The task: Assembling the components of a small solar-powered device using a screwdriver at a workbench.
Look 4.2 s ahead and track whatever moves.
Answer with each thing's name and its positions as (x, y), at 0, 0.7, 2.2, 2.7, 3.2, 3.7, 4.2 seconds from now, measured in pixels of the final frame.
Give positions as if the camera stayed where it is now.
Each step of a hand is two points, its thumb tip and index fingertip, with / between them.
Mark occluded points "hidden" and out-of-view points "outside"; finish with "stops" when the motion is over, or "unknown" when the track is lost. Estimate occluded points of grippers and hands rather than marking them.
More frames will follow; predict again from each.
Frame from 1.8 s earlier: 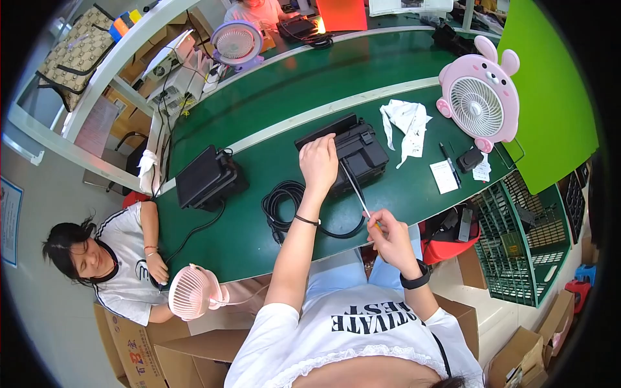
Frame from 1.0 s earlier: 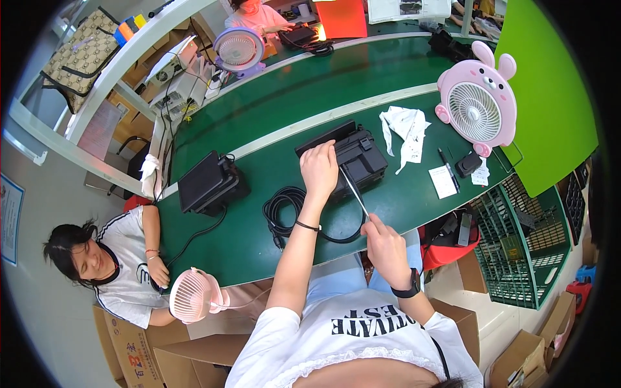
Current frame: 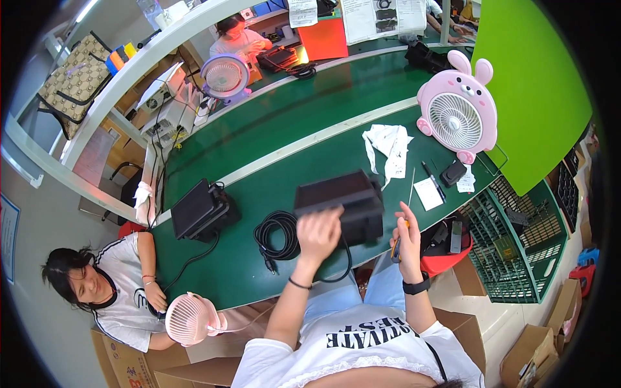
orange-handled screwdriver: (404, 227) (405, 214) (399, 210) (398, 211) (397, 212) (395, 209) (395, 206)
black solar panel box with cable: (342, 207) (344, 227) (308, 225) (266, 227) (259, 218) stops
left hand: (335, 218)/(340, 210) (341, 256)/(342, 252) (328, 247)/(330, 237) (288, 244)/(286, 233) (290, 238)/(278, 228) (307, 298)/(304, 297) (272, 299)/(267, 300)
right hand: (400, 218)/(400, 205) (394, 217)/(397, 218) (394, 209)/(390, 209) (393, 210)/(390, 209) (391, 210)/(389, 210) (389, 207)/(387, 207) (388, 201)/(384, 200)

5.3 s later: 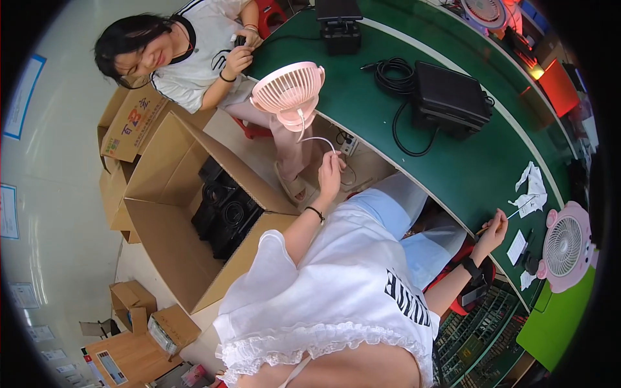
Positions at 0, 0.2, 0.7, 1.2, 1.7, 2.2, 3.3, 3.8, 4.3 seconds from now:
left hand: (335, 154)/(340, 154) (340, 159)/(340, 156) (318, 163)/(309, 152) (315, 163)/(317, 157) (331, 164)/(322, 163) (313, 142)/(314, 138) (300, 129)/(278, 117) (305, 117)/(276, 96) (301, 107)/(267, 83)

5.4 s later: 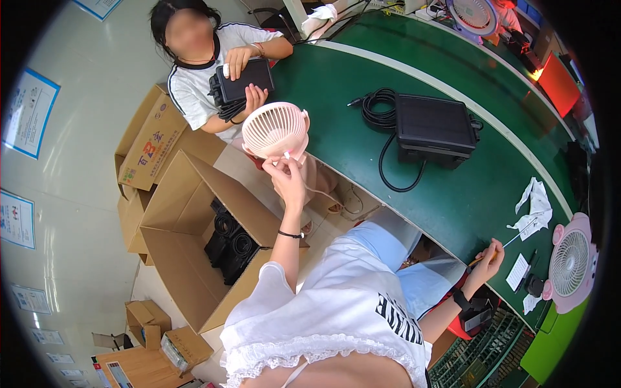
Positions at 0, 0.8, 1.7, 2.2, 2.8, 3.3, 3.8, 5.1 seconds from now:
orange-handled screwdriver: (493, 251) (493, 253) (493, 252) (496, 250) (496, 248) (496, 249) (499, 248) (498, 271)
left hand: (289, 158)/(279, 158) (292, 159)/(282, 160) (286, 161)/(284, 160) (326, 196)/(330, 194) (357, 224)/(357, 221) (359, 229)/(360, 225) (364, 224)/(367, 222) (409, 184)/(393, 154)
right hand: (493, 244)/(492, 241) (493, 244)/(492, 242) (494, 243)/(492, 240) (496, 241)/(496, 236) (498, 237)/(497, 232) (499, 239)/(498, 233) (502, 238)/(501, 232) (501, 265)/(502, 262)

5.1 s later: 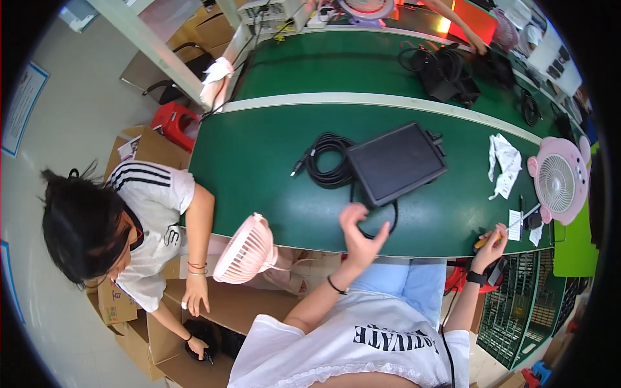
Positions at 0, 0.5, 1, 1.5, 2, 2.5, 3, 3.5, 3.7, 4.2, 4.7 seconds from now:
orange-handled screwdriver: (496, 236) (486, 232) (482, 236) (481, 235) (482, 230) (489, 224) (483, 235) stops
black solar panel box with cable: (397, 163) (380, 151) (314, 128) stops
black solar panel box with cable: (448, 78) (448, 78) (448, 78) (440, 76) (442, 122) (453, 193) (452, 194) (457, 196) stops
left hand: (388, 224)/(362, 207) (381, 188)/(320, 155) (342, 156)/(297, 167) (423, 88)/(422, 80) (436, 163)/(439, 152) (461, 224)/(482, 191) (404, 192)/(420, 183) (417, 210)/(421, 194) (434, 216)/(445, 204) (445, 204)/(447, 195) (443, 242)/(451, 228)
right hand: (496, 229)/(496, 226) (483, 226)/(482, 225) (479, 229)/(478, 228) (477, 228)/(476, 227) (479, 224)/(478, 222) (485, 222)/(486, 212) (477, 236)/(484, 221) (476, 236)/(483, 221) (475, 237)/(481, 222) (467, 234)/(476, 225) (486, 229)/(482, 219)

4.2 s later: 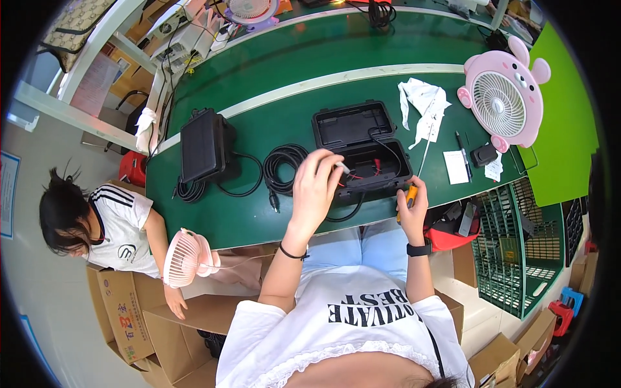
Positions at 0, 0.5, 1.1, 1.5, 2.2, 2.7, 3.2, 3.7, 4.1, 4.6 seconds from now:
orange-handled screwdriver: (414, 188) (415, 185) (417, 186) (417, 189) (411, 161) (419, 166) (424, 160) (419, 161) (438, 164) (418, 162)
black solar panel box with cable: (362, 155) (362, 157) (365, 157) (361, 166) (357, 195) (358, 187) (362, 164) (358, 158) stops
left hand: (340, 170)/(338, 161) (358, 209)/(358, 192) (363, 198)/(353, 186) (356, 214)/(356, 200) (338, 242)/(345, 233) (338, 238)/(340, 236) (348, 211)/(350, 202) (348, 190)/(338, 163) (347, 186)/(324, 150) (352, 189)/(327, 155)
right hand: (399, 192)/(407, 179) (417, 180)/(410, 171) (408, 188)/(412, 174) (417, 191)/(413, 180) (395, 163)/(398, 143) (400, 167)/(403, 142) (410, 162)/(411, 138) (406, 162)/(403, 141) (430, 159)/(432, 144) (407, 162)/(407, 148)

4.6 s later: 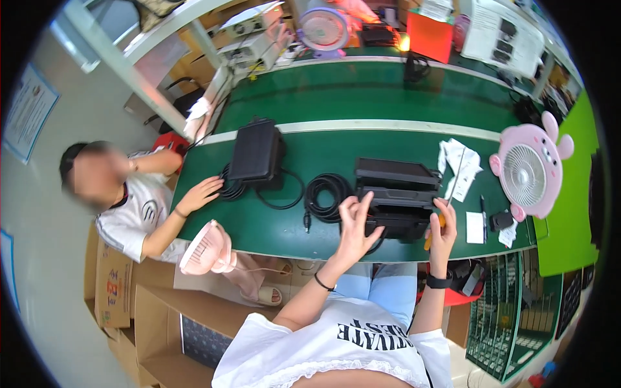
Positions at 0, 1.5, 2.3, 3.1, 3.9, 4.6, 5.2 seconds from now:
orange-handled screwdriver: (443, 215) (440, 214) (438, 223) (444, 213) (435, 199) (436, 220) (431, 221)
black solar panel box with cable: (396, 199) (393, 197) (394, 195) (393, 194) (392, 186) (391, 179) (392, 169)
left hand: (380, 227)/(368, 192) (382, 218)/(369, 203) (382, 214)/(369, 203) (378, 213)/(365, 201) (374, 187)/(352, 157) (372, 187)/(353, 162) (403, 171)/(406, 152)
right hand: (434, 214)/(436, 201) (426, 208)/(429, 199) (417, 218)/(430, 213) (424, 208)/(432, 203) (422, 195)/(433, 182) (428, 219)/(433, 206) (423, 228)/(433, 213)

